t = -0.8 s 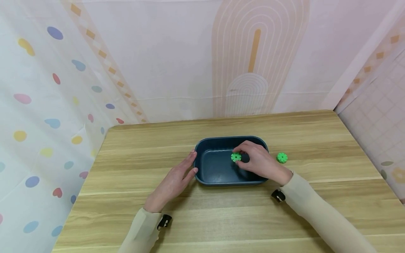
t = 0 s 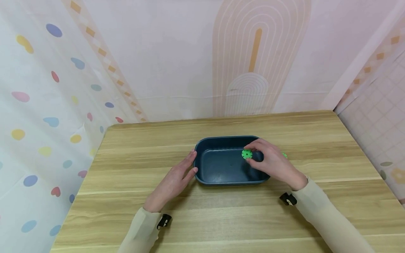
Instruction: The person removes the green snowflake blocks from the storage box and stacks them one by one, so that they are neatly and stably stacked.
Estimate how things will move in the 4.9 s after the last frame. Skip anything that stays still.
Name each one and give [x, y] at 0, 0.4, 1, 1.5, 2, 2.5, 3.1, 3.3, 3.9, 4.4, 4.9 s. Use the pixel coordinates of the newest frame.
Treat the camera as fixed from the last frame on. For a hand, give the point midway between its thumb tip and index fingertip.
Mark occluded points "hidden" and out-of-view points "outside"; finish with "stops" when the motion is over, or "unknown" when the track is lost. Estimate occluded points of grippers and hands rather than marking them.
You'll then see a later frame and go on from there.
green snowflake block: [247, 155] [253, 153] [264, 150] [274, 147] [282, 147] [284, 148] [284, 151] [283, 153] stops
right hand: [236, 155] [242, 153] [253, 150] [263, 148] [270, 148] [273, 149] [273, 151] [273, 153] [271, 155] stops

